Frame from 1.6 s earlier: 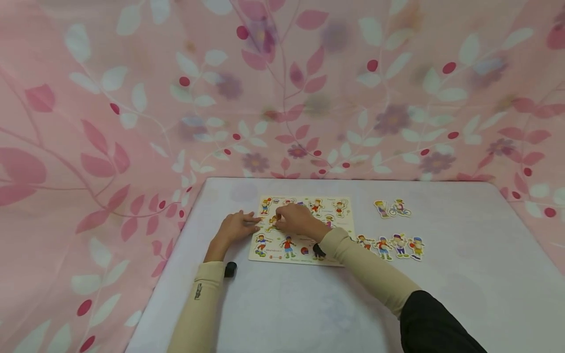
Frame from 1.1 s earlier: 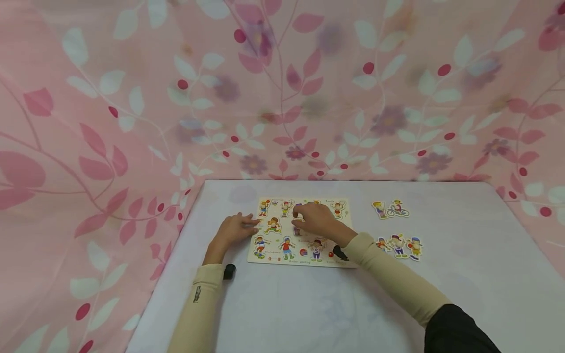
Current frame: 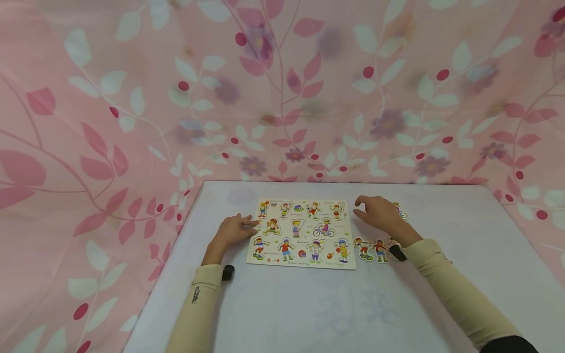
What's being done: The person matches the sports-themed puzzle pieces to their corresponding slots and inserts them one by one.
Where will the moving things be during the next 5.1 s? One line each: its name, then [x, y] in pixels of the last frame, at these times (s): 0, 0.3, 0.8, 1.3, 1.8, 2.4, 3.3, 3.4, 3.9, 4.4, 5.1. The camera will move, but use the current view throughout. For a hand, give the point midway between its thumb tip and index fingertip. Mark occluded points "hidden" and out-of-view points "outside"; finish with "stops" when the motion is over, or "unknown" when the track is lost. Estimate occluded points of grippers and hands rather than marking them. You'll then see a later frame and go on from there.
purple-shirted child puzzle piece: [377, 211] [377, 211] [379, 209] [379, 209] [370, 207] [346, 211] [313, 221] [308, 223] [298, 227] stops
right hand: [355, 210] [368, 211] [378, 213] [378, 212] [369, 210] [345, 213] [309, 225] [306, 226] [295, 231] [295, 230] [307, 228]

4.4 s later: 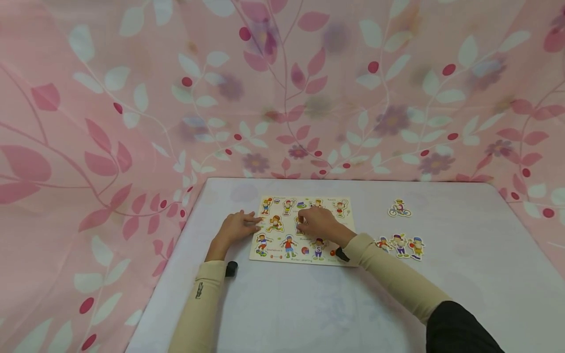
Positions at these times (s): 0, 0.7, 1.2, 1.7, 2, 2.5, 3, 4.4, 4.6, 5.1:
cyclist puzzle piece: [400, 209] [400, 209] [400, 209] [400, 209] [400, 209] [400, 208] [400, 208] [382, 210] [374, 213] [351, 226]
right hand: [298, 227] [310, 225] [333, 224] [357, 220] [369, 217] [386, 211] [395, 211] [383, 212] [374, 216] [349, 228]

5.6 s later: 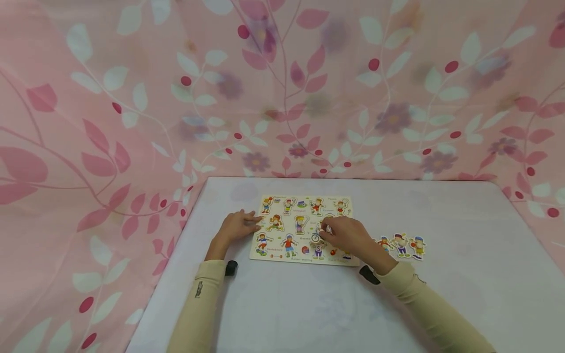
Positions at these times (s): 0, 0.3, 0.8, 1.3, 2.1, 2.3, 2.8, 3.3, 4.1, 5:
cyclist puzzle piece: [322, 233] [304, 235] [296, 237] [310, 232] [326, 224] stops
right hand: [319, 235] [302, 238] [294, 238] [309, 233] [326, 225] [326, 227] [328, 226] [346, 230] [362, 246] [367, 247]

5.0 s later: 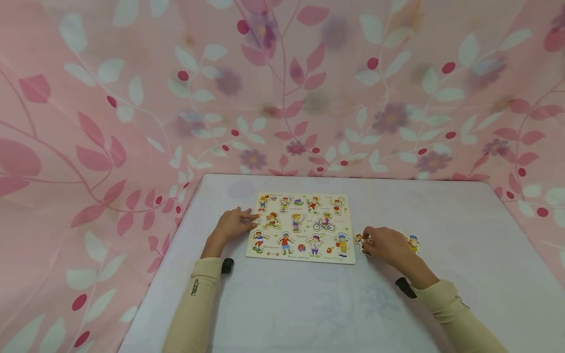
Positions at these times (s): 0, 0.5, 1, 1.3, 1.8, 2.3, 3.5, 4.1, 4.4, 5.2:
skateboarder puzzle piece: [363, 243] [363, 243] [354, 240] [337, 243] [305, 243] [283, 243] [259, 240] stops
right hand: [364, 245] [362, 246] [354, 241] [337, 242] [304, 243] [282, 240] [257, 239] [258, 242] [263, 239] [314, 241]

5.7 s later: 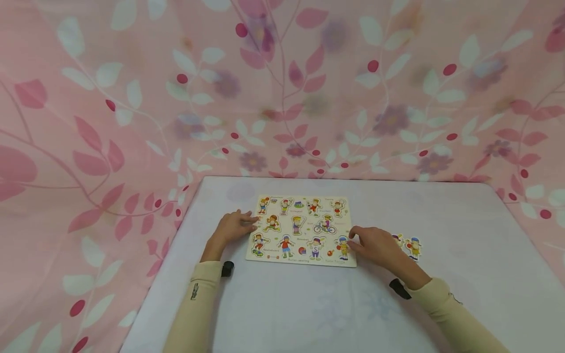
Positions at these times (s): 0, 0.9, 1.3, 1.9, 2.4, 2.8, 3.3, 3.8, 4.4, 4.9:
roller skater puzzle piece: [381, 248] [380, 247] [378, 248] [352, 244] [328, 243] [310, 245] [289, 244] stops
right hand: [348, 243] [380, 250] [378, 250] [350, 244] [325, 244] [308, 244] [289, 245] [283, 247] [283, 247] [301, 239]

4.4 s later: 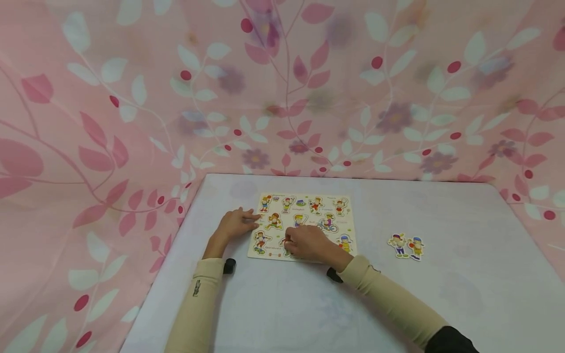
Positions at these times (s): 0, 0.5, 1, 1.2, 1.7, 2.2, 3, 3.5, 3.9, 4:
white-shirted child puzzle piece: [398, 245] [398, 245] [398, 245] [398, 245] [399, 244] [399, 243] [399, 245] [386, 242] [373, 239] [367, 239]
right hand: [285, 245] [303, 237] [333, 242] [342, 243] [371, 243] [392, 247] [400, 249] [388, 245] [372, 241] [368, 241]

